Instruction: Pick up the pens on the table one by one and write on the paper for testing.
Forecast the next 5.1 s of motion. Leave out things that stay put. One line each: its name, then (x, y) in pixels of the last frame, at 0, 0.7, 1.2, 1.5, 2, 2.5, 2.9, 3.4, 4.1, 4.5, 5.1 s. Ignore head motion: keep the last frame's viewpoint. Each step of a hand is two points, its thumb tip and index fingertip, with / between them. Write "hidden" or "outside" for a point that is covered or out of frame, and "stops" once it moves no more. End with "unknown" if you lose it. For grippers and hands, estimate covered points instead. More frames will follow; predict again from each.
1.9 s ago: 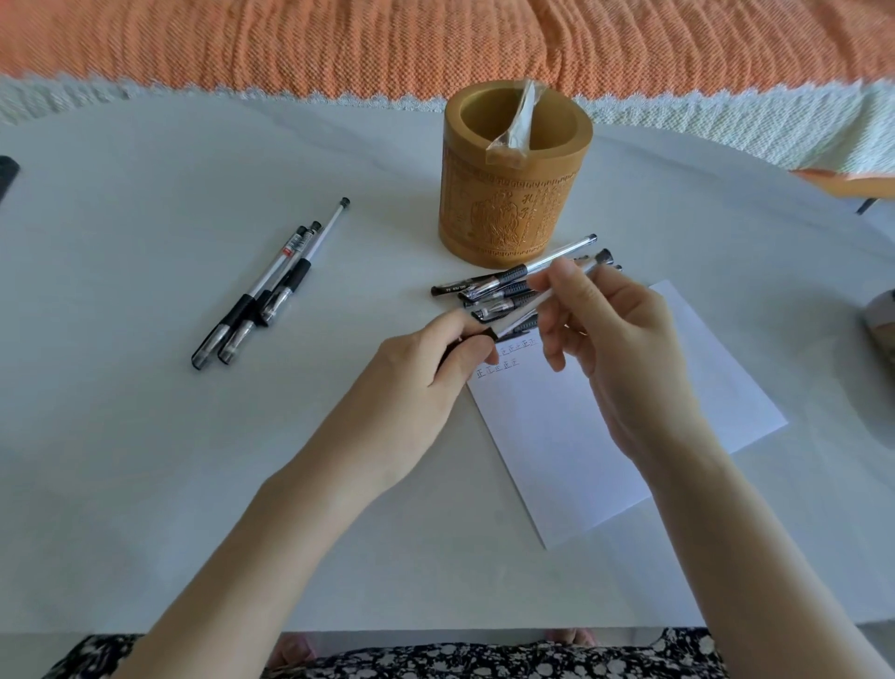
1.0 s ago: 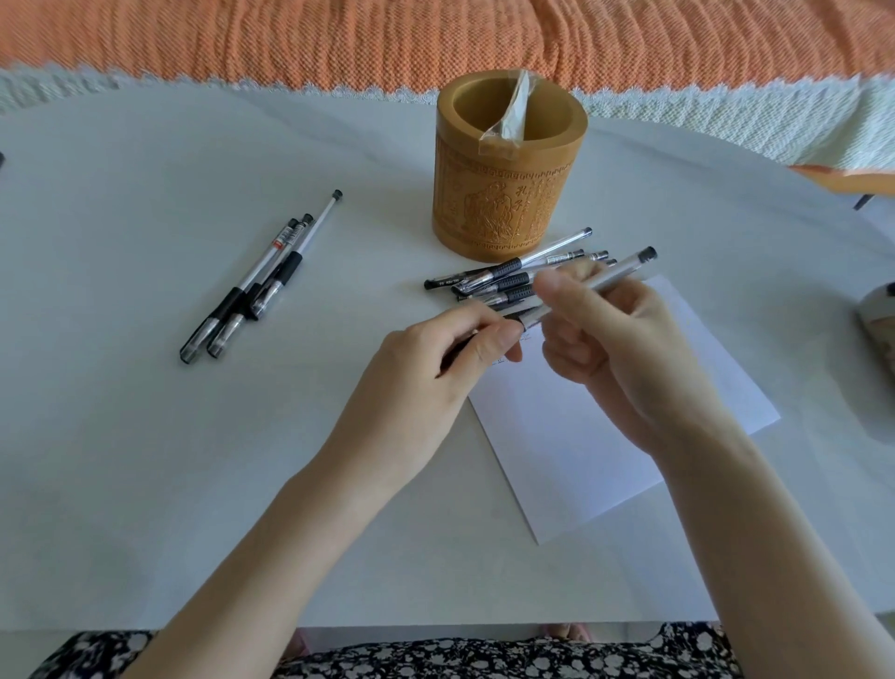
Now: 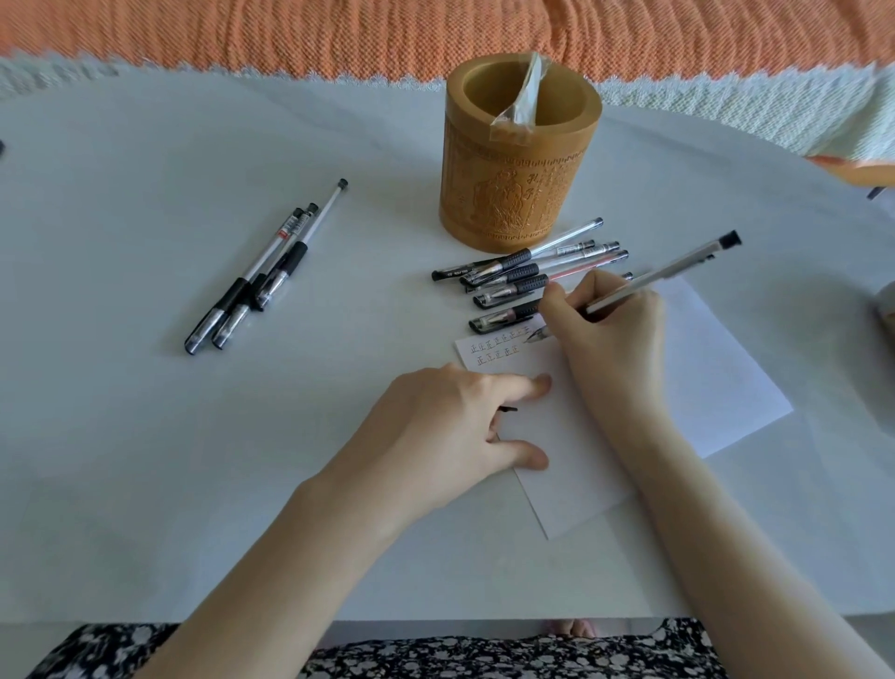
clear gel pen with black grip: (633, 286) (628, 287) (629, 287) (629, 287) (628, 286) (628, 287) (627, 285) (627, 285) (630, 284) (693, 281) (580, 306)
left hand: (563, 445)/(565, 363) (561, 445)/(564, 363) (563, 446)/(564, 363) (561, 445)/(564, 362) (563, 444)/(564, 361) (562, 445)/(563, 365) (561, 448)/(565, 368) (562, 445)/(563, 363) (562, 446)/(563, 366) (506, 350)/(522, 309) (520, 363)/(532, 310)
right hand: (549, 291)/(578, 332) (546, 290)/(578, 329) (546, 294)/(576, 330) (547, 303)/(583, 331) (549, 296)/(581, 331) (544, 291)/(571, 330) (548, 300)/(581, 331) (546, 299)/(580, 330) (552, 304)/(582, 329) (644, 232)/(618, 282) (527, 290)/(542, 333)

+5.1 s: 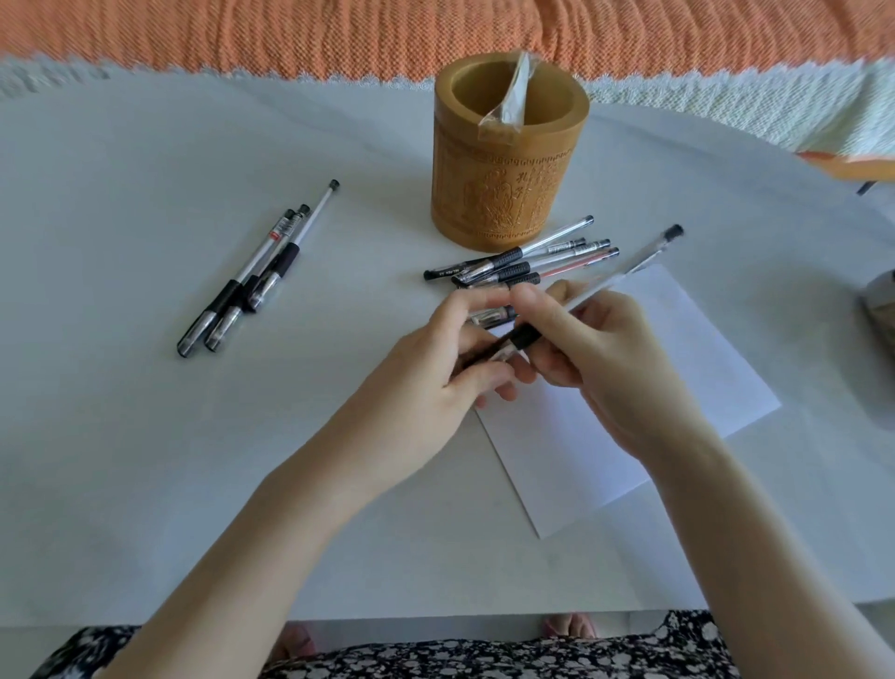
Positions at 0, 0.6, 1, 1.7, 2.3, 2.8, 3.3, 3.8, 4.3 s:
clear gel pen with black grip: (571, 304) (556, 283) (557, 265) (525, 264) stops
clear gel pen with black grip: (292, 246) (292, 246) (292, 246) (292, 246) (326, 262) (526, 280) (540, 275) (559, 281) (656, 290)
left hand: (511, 361)/(523, 308) (485, 318)/(468, 369) (472, 293)/(453, 335) (301, 295)/(313, 278) (301, 303)/(309, 264) (435, 318)/(450, 280) (476, 305)/(492, 307) (514, 315)/(516, 324) (571, 442)/(551, 365)
right hand: (516, 288)/(532, 331) (513, 305)/(500, 314) (518, 262)/(503, 298) (553, 283)/(529, 264) (550, 287)/(520, 272) (502, 252)/(487, 265) (518, 256)/(498, 289) (513, 278)/(527, 307) (560, 254)/(556, 299)

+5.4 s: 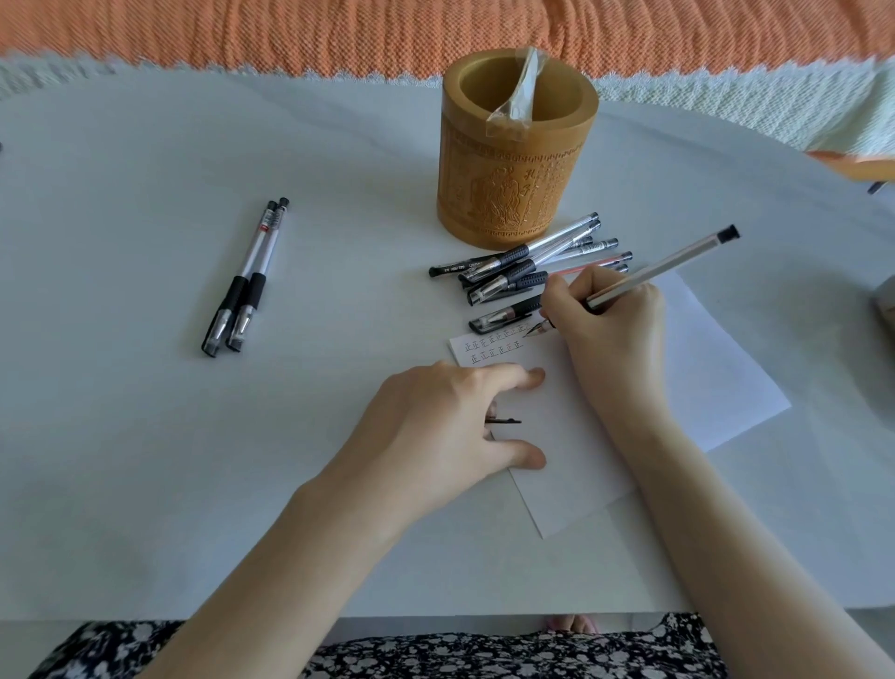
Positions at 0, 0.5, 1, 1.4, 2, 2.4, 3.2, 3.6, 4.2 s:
clear gel pen with black grip: (632, 281) (626, 280) (630, 281) (629, 281) (628, 280) (628, 283) (626, 283) (632, 280) (676, 275)
left hand: (560, 448)/(557, 363) (561, 447)/(557, 361) (560, 447)/(556, 359) (561, 448)/(558, 359) (558, 443)/(555, 359) (559, 445)/(555, 361) (559, 446)/(556, 361) (560, 446)/(557, 361) (532, 379)/(533, 339)
right hand: (554, 285)/(577, 328) (554, 287)/(577, 329) (556, 287)/(579, 328) (554, 295)/(581, 328) (556, 289)/(579, 327) (553, 288)/(573, 330) (551, 293)/(571, 331) (558, 293)/(582, 329) (621, 222)/(584, 286)

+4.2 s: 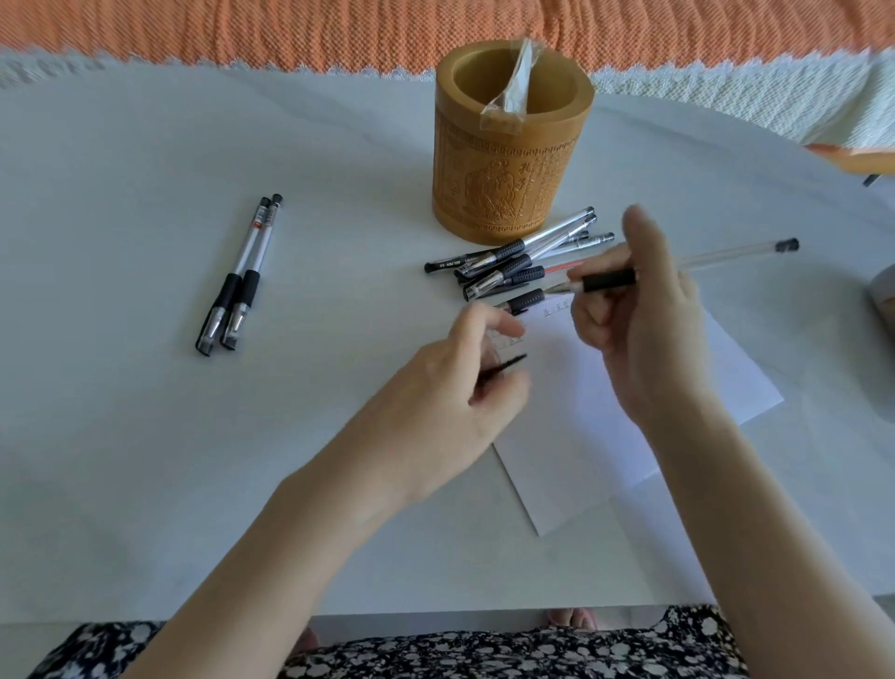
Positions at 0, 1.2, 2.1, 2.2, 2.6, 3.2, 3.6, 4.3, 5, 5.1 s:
clear gel pen with black grip: (671, 267) (560, 275) (544, 269) (534, 295) stops
gel pen with black grip and white barrel: (253, 272) (253, 272) (253, 272) (253, 272) (268, 249) (379, 265) (472, 304) (522, 270) (646, 269) (640, 278)
left hand: (529, 374)/(529, 334) (497, 321)/(507, 354) (304, 284)/(319, 268) (284, 291)/(296, 265) (257, 304)/(287, 274) (350, 288)/(373, 272) (442, 341)/(438, 315) (485, 301)/(484, 335) (569, 439)/(554, 357) (567, 450)/(553, 344)
right hand: (616, 216)/(580, 280) (524, 283)/(494, 310) (544, 268)/(577, 240) (550, 272)/(579, 226) (556, 281)/(530, 258) (519, 272)/(490, 282) (472, 275)/(468, 299) (511, 258)/(510, 278) (597, 243)/(560, 264) (553, 253)/(557, 295)

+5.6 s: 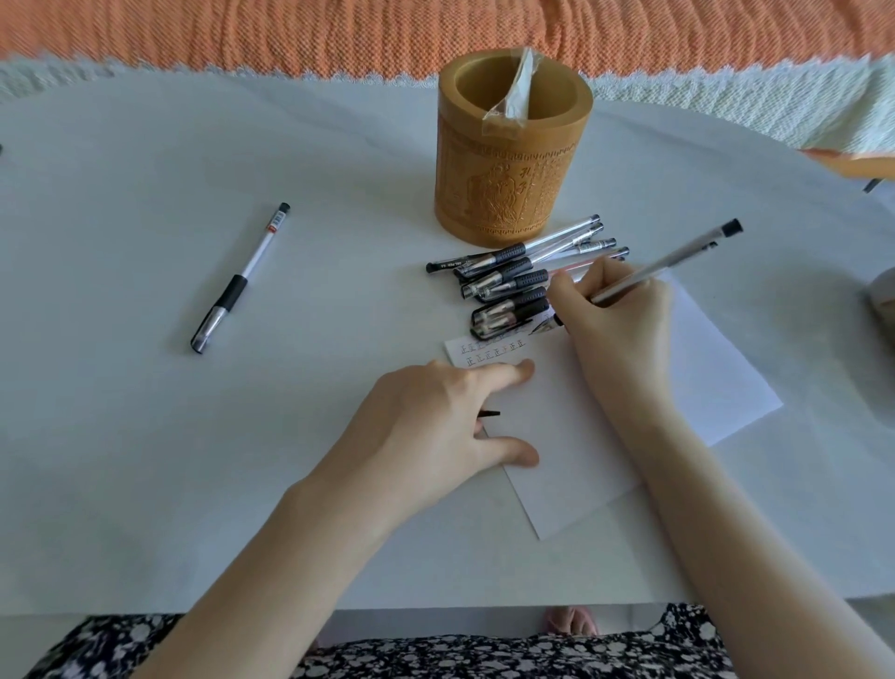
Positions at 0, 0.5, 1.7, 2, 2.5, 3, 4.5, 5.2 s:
gel pen with black grip and white barrel: (636, 277) (629, 280) (629, 280) (629, 279) (631, 277) (626, 279) (632, 277) (673, 265)
left hand: (556, 448)/(548, 348) (555, 445)/(545, 345) (554, 443)/(544, 343) (554, 441)/(544, 344) (552, 442)/(543, 346) (552, 443)/(542, 348) (550, 443)/(541, 347) (533, 376)/(530, 322)
right hand: (558, 282)/(587, 319) (556, 286)/(589, 322) (557, 290)/(592, 315) (558, 293)/(591, 318) (558, 285)/(596, 315) (556, 283)/(593, 316) (560, 294)/(599, 316) (591, 237)/(615, 284)

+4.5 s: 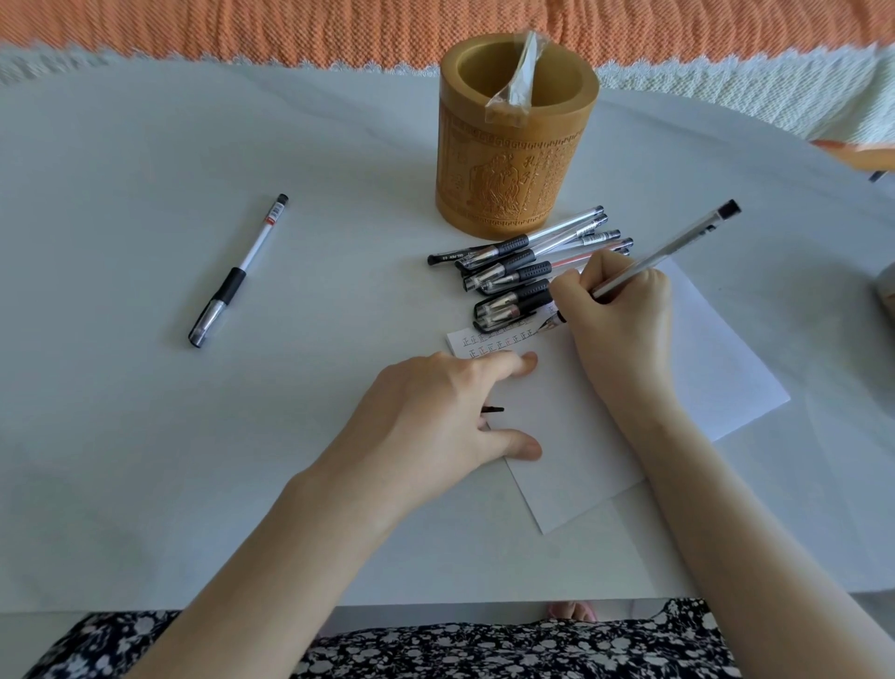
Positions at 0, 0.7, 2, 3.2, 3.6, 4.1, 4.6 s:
gel pen with black grip and white barrel: (638, 269) (680, 256) (580, 263) (533, 255) (514, 270) stops
gel pen with black grip and red label: (239, 270) (239, 270) (239, 270) (239, 270) (239, 270) (261, 281) (499, 293)
left hand: (554, 438)/(545, 341) (538, 370)/(534, 315) (505, 323)/(502, 350) (435, 280)/(464, 234) (319, 281)/(357, 254) (244, 295)/(243, 253) (470, 320)/(502, 285)
right hand: (564, 287)/(604, 309) (596, 228)/(621, 276) (539, 250)/(493, 295) (543, 275)/(519, 282) (549, 274)/(520, 281) (550, 268)/(518, 275) (512, 246)/(489, 268)

